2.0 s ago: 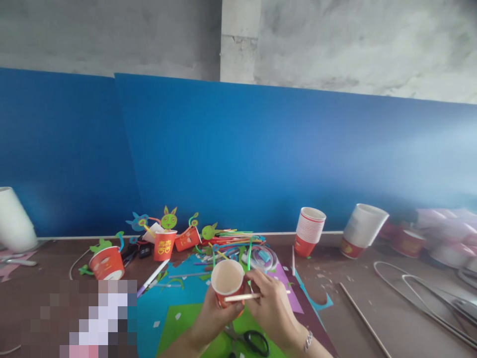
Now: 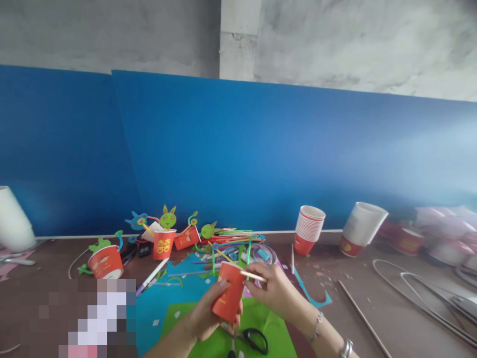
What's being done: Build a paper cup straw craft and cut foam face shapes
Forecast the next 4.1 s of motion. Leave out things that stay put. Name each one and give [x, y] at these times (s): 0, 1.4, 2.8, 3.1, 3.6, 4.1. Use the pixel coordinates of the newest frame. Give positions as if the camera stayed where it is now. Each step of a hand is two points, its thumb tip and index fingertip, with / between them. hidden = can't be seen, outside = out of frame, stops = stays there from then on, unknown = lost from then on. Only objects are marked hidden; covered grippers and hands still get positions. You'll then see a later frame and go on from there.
red paper cup: [230, 292] [231, 298] [230, 298] [229, 296] [232, 296] [233, 281]
wooden stick: [257, 278] [267, 281] [267, 286] [267, 286] [266, 281] [274, 283]
left hand: [227, 279]/[241, 297] [228, 283]/[242, 308] [226, 283]/[240, 307] [223, 282]/[238, 307] [229, 291]/[242, 294] [242, 301]/[230, 263]
right hand: [248, 282]/[242, 281] [246, 294]/[244, 297] [246, 295]/[246, 292] [245, 295]/[244, 292] [240, 292]/[244, 290] [256, 276]/[255, 281]

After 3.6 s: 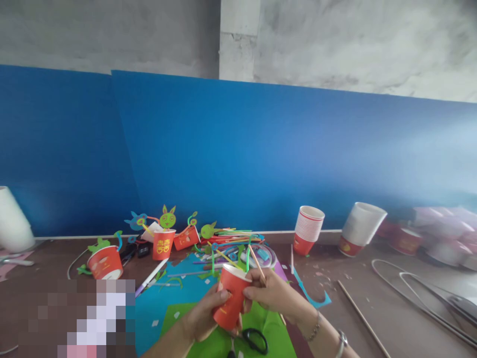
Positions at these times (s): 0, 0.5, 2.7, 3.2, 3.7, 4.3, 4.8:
red paper cup: [232, 296] [233, 281] [241, 290] [243, 291] [228, 269] [233, 273] [220, 279]
wooden stick: [265, 281] [273, 283] [213, 305] [233, 306] [232, 292] [230, 277] [258, 249]
left hand: [229, 292]/[242, 294] [241, 301]/[229, 263] [247, 311]/[241, 274] [237, 301]/[239, 272] [230, 282]/[220, 257] [232, 287]/[226, 260] [231, 284]/[213, 260]
right hand: [240, 292]/[243, 290] [256, 276]/[255, 281] [255, 286]/[247, 268] outside unknown

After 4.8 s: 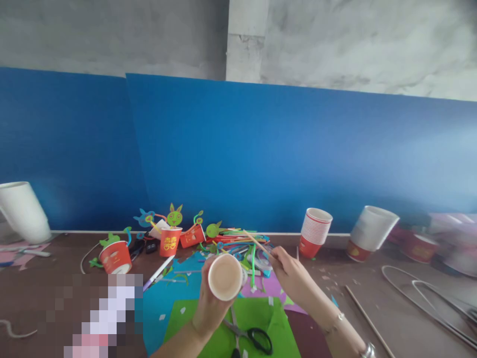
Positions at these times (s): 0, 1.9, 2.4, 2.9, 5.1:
red paper cup: [225, 277] [208, 262] stops
black-handled scissors: [247, 338] [233, 298] [235, 298] [233, 302] [235, 317]
left hand: [236, 284]/[218, 258] [206, 253]/[212, 254] unknown
right hand: [271, 258]/[270, 264] [229, 299]/[216, 280] [225, 297]/[215, 275] [234, 302]/[217, 277] [245, 308]/[220, 279]

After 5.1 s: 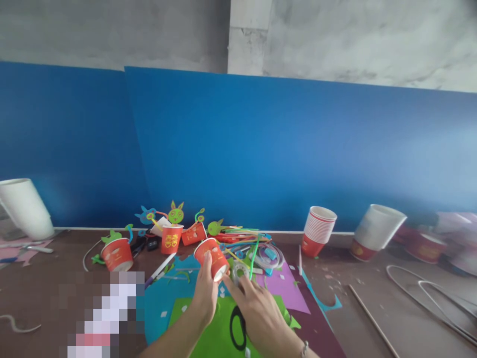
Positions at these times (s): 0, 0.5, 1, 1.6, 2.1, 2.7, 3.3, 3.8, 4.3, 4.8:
red paper cup: [212, 260] hidden hidden [210, 255] [217, 260] [231, 272] [233, 277] stops
wooden stick: hidden hidden [256, 309] [256, 309] [280, 312] [289, 259] [262, 274] [262, 274] [260, 276] [253, 291]
black-handled scissors: [237, 316] [246, 289] [255, 306] [262, 293] [257, 304] stops
right hand: [246, 306]/[222, 277] [236, 292]/[224, 275] [266, 293]/[242, 277] [279, 318]/[264, 311] [283, 310]/[273, 317] [270, 262]/[260, 268] [251, 276]/[246, 281] [251, 275]/[246, 278] [249, 276]/[244, 281] [240, 284]/[238, 290]

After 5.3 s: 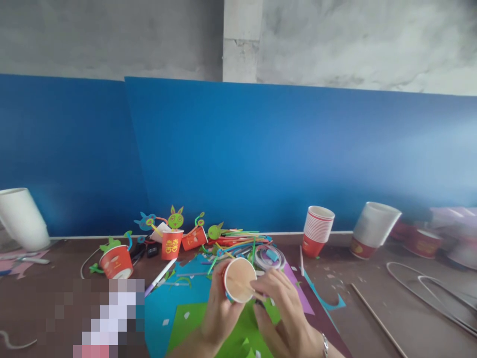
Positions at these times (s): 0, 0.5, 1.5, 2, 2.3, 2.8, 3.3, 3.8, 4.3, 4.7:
red paper cup: [239, 280] [237, 281] [203, 243] [224, 253] [224, 254] [223, 250] [221, 250] [225, 249] [212, 264] [217, 272]
wooden stick: [250, 289] [252, 261] [255, 222] [221, 230] [219, 229] [228, 225] [228, 223] [245, 218] [264, 261] [277, 274]
left hand: [247, 289]/[234, 263] [250, 281]/[237, 260] [198, 231]/[203, 232] [221, 235]/[233, 245] [220, 236]/[231, 246] [217, 236]/[231, 242] [217, 235]/[231, 240] [230, 244]/[227, 235] [221, 272]/[210, 250] [220, 285]/[213, 256]
right hand: [260, 303]/[251, 291] [266, 287]/[257, 265] [255, 255]/[254, 263] [228, 259]/[230, 244] [231, 257]/[231, 245] [222, 257]/[229, 243] [221, 257]/[229, 242] [252, 241]/[250, 247] [283, 269]/[274, 273] [308, 277]/[297, 280]

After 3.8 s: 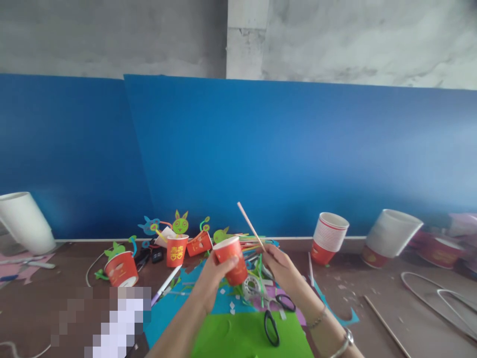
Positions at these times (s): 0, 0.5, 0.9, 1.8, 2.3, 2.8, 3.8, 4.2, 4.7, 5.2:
red paper cup: [232, 261] [219, 275] [224, 283] [218, 272] [210, 264] [208, 263] stops
wooden stick: [255, 232] [273, 275] [287, 288] [316, 318] stops
yellow straw: [246, 269] [246, 269] [246, 269] [246, 269] [240, 264] [240, 270] [239, 287] [238, 288] [234, 285] [240, 259]
left hand: [238, 257]/[234, 245] [228, 284]/[215, 260] [227, 298]/[220, 267] [224, 283]/[213, 261] [216, 273]/[201, 254] [215, 275]/[199, 255] [236, 294]/[240, 290] [236, 295]/[238, 290] [234, 292]/[236, 290] [232, 279]/[234, 287]
right hand: [260, 253]/[258, 258] [292, 280]/[283, 284] [319, 289]/[307, 291] [273, 282]/[269, 286] [250, 266]/[247, 269] unknown

